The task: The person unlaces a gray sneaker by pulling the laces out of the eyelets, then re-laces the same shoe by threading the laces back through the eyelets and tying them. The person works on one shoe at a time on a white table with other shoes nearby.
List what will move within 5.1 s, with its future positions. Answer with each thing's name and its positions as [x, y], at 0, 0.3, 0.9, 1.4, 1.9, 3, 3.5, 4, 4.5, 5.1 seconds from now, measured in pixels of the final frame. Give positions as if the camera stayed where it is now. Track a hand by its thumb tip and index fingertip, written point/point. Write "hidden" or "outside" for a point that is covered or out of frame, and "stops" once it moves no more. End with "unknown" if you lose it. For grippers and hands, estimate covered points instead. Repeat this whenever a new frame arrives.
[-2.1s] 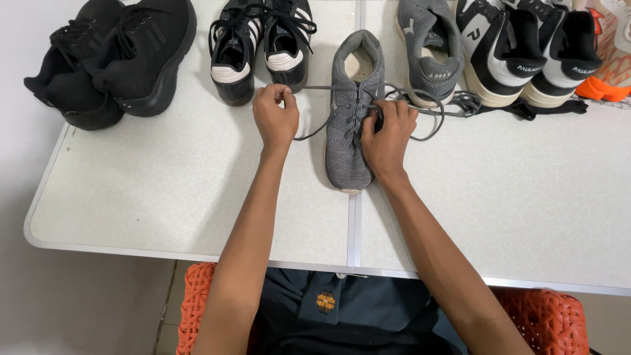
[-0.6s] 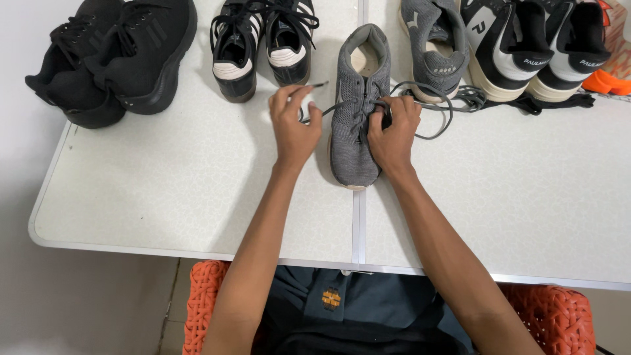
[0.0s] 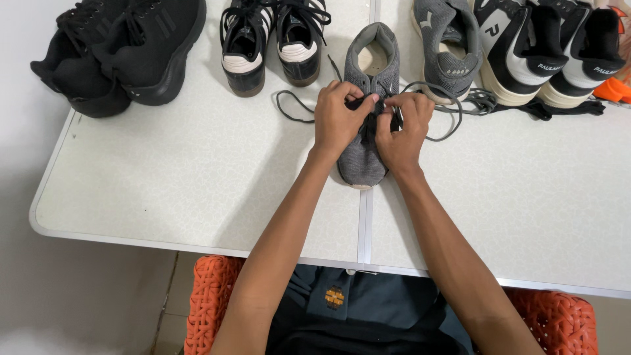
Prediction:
gray shoelace: [361, 102] [362, 104] [363, 104] [366, 103] [364, 105] [388, 98] [389, 99] [382, 104] [378, 99] [400, 100]
left hand: [375, 99]/[358, 100] [357, 97]/[351, 99] [357, 99]/[350, 98] [356, 102]/[349, 99] [358, 103]/[352, 97] [368, 125]/[364, 90] [368, 125]/[362, 90] [368, 127]/[363, 92] [366, 128]/[362, 92] [364, 128]/[342, 88]
right hand: [388, 110]/[388, 105] [366, 119]/[373, 109] [371, 111]/[380, 101] [381, 107]/[384, 101] [369, 115]/[373, 104] [408, 94]/[409, 92] [397, 100]/[397, 96] [384, 105]/[383, 102] [380, 103]/[381, 90] [442, 87]/[439, 86]

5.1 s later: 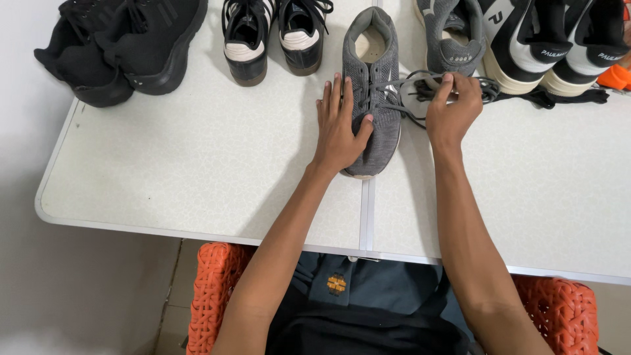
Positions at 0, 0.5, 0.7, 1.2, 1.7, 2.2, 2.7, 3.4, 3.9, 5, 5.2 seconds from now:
gray shoelace: [404, 89] [388, 90] [387, 87] [400, 87] [400, 86] [392, 88] [390, 89] [412, 92] [380, 97] [373, 92] [378, 91]
left hand: [368, 118]/[346, 77] [348, 116]/[334, 89] [333, 123]/[328, 105] [342, 121]/[325, 103] [357, 126]/[324, 105] [356, 127]/[325, 106] [358, 127]/[326, 106] [357, 126]/[326, 106] [356, 127]/[337, 113] [360, 100]/[355, 100] [368, 98]/[366, 82]
right hand: [447, 75]/[444, 74] [396, 90]/[398, 92] [395, 88]/[396, 88] [416, 82]/[410, 97] [424, 79]/[414, 90] [397, 87]/[399, 86] [391, 92]/[392, 86] [448, 80]/[447, 75] [374, 95]/[383, 95] [387, 98]/[391, 98] [388, 97]/[392, 97]

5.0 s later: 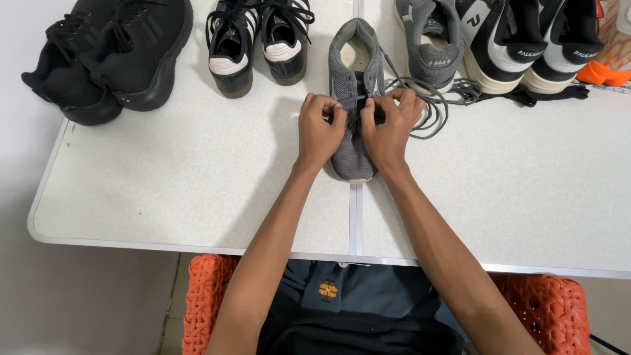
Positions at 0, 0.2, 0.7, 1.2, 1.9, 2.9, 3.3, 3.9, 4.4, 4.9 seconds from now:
gray shoelace: [355, 99] [359, 97] [348, 98] [339, 99] [347, 94] [333, 94] [300, 100] [326, 101] [305, 104] [304, 104]
left hand: [342, 107]/[338, 107] [349, 105]/[346, 89] [325, 104]/[320, 94] [297, 103]/[294, 94] [337, 98]/[334, 85] [315, 93]/[313, 93] [363, 97]/[369, 69] [336, 102]/[332, 99] [356, 106]/[351, 102] [350, 106]/[348, 102]
right hand: [368, 104]/[372, 104] [369, 103]/[373, 103] [371, 103]/[374, 106] [370, 102]/[374, 105] [369, 103]/[372, 105] [369, 103]/[373, 106] [371, 102]/[374, 103] [365, 101]/[371, 101] [384, 99]/[381, 89] [376, 102]/[392, 80]

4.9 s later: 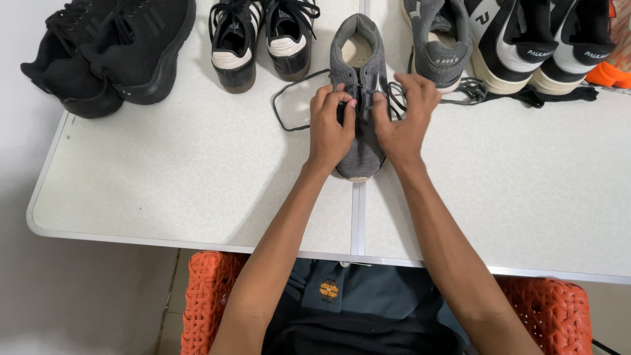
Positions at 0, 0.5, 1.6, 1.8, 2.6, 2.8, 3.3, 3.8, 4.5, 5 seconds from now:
gray shoelace: [306, 101] [314, 100] [303, 106] [297, 109] [301, 112] [311, 114] [302, 111] [295, 109] [314, 112] [314, 106]
left hand: [353, 103]/[350, 100] [306, 106]/[300, 96] [347, 121]/[343, 121] [359, 115]/[352, 105] [352, 110]/[349, 108] [315, 125]/[311, 124] [349, 120]/[345, 119] [343, 113]/[339, 114] [309, 109]/[308, 109] [313, 104]/[312, 104]
right hand: [379, 99]/[396, 77] [368, 104]/[381, 91] [368, 101]/[375, 105] [368, 101]/[376, 106] [368, 103]/[376, 108] [368, 103]/[376, 108] [366, 105]/[374, 110] [367, 106]/[375, 111] stops

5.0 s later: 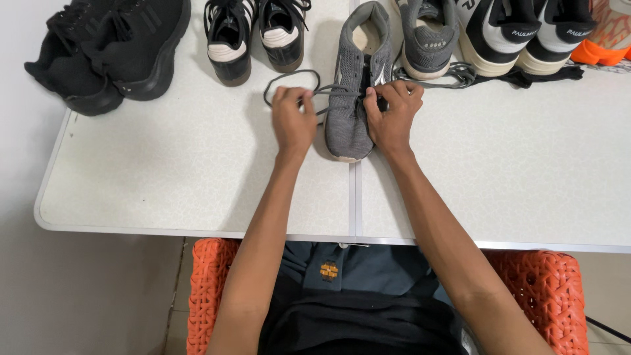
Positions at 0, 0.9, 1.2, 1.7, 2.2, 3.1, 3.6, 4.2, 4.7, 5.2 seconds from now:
gray shoelace: [312, 95] [290, 105] [295, 97] [285, 100] [280, 104] [281, 106] [281, 106] [283, 110] [283, 114] [288, 114]
left hand: [310, 92]/[310, 93] [360, 99]/[356, 88] [308, 87]/[306, 86] [311, 95]/[314, 93] [338, 101]/[343, 88] [343, 111]/[341, 88] [333, 115]/[336, 89] stops
right hand: [368, 91]/[372, 94] [368, 91]/[370, 94] [367, 92]/[370, 96] [367, 91]/[371, 95] [359, 103]/[359, 96] [363, 93]/[366, 94] [377, 84]/[378, 84] [363, 97]/[367, 77] [363, 96]/[369, 79] [353, 104]/[355, 93]

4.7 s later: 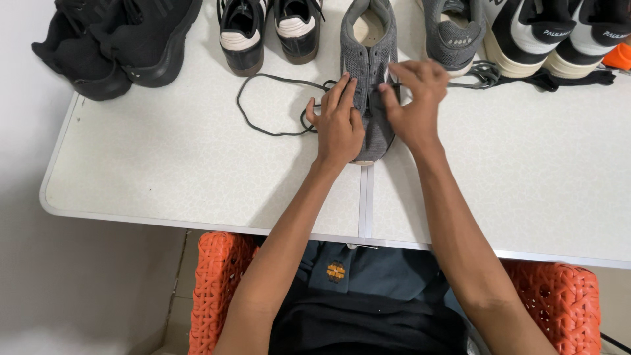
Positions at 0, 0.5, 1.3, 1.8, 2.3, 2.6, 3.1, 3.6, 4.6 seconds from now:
gray shoelace: [301, 105] [305, 106] [389, 92] [403, 88] [378, 89] [403, 108] [380, 89] [402, 90] [367, 83]
right hand: [385, 90]/[392, 72] [374, 98]/[377, 86] [418, 79]/[419, 65] [407, 78]/[409, 81] [379, 93]/[383, 73] [429, 73]/[431, 72] [381, 95]/[382, 79] [392, 90]/[403, 77] [368, 106]/[370, 101]

